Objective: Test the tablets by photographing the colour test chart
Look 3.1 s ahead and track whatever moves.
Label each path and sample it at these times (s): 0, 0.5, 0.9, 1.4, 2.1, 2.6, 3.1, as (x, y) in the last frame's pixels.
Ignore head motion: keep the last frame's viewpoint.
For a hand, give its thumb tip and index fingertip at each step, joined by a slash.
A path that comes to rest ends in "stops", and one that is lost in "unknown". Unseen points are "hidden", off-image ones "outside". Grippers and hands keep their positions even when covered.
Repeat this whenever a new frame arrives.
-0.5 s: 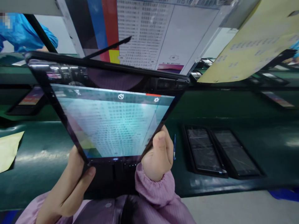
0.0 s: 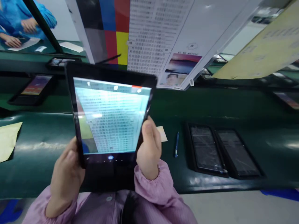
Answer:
black tablet with bright screen: (111, 117) (94, 153) (98, 154) stops
small white folded pad: (161, 134) (158, 134) (132, 121) (110, 121) stops
right hand: (144, 122)/(130, 112) (152, 132)/(162, 124) (129, 126)/(135, 114) (110, 127)/(109, 116) stops

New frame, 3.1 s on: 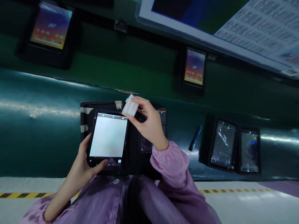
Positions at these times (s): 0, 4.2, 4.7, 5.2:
black tablet with bright screen: (108, 139) (190, 68) stops
small white folded pad: (130, 106) (182, 124) stops
tablet with colourful home screen in black tray: (50, 27) (124, 50) (58, 94) (46, 137)
tablet with colourful home screen in black tray: (194, 69) (244, 88) (167, 112) (99, 133)
left hand: (106, 156)/(91, 133) (108, 58)/(106, 58) (37, 107)/(43, 105) (7, 151)/outside
right hand: (129, 116)/(130, 101) (240, 105)/(242, 99) unknown

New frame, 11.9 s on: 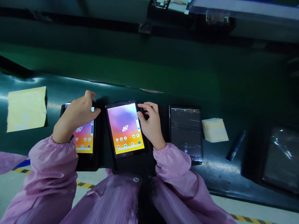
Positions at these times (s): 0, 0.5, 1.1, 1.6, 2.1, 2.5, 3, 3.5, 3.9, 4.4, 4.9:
left hand: (100, 106)/(95, 96) (100, 107)/(95, 97) (100, 108)/(94, 97) (99, 108)/(94, 97) (99, 108)/(94, 97) (99, 108)/(94, 97) (99, 107)/(94, 96) (98, 107)/(93, 96) (102, 121)/(105, 106) (102, 117)/(104, 108) (104, 116)/(104, 106)
right hand: (140, 112)/(137, 107) (139, 113)/(137, 105) (138, 114)/(135, 107) (137, 123)/(134, 107) (139, 124)/(135, 107) (138, 114)/(135, 107) (139, 115)/(136, 108) (139, 118)/(136, 108) (142, 115)/(136, 109) stops

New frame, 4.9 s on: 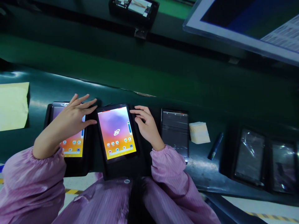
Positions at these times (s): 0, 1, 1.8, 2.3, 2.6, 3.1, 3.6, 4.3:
left hand: (96, 117)/(97, 107) (95, 117)/(96, 106) (95, 117)/(97, 107) (95, 116)/(96, 107) (95, 117)/(97, 107) (92, 120)/(99, 105) (131, 170)/(136, 149) (158, 161)/(154, 137)
right hand: (137, 117)/(129, 113) (137, 118)/(128, 113) (136, 119)/(129, 113) (136, 119)/(128, 109) (136, 119)/(127, 109) (145, 123)/(139, 111) (188, 143)/(190, 129) (213, 141)/(192, 135)

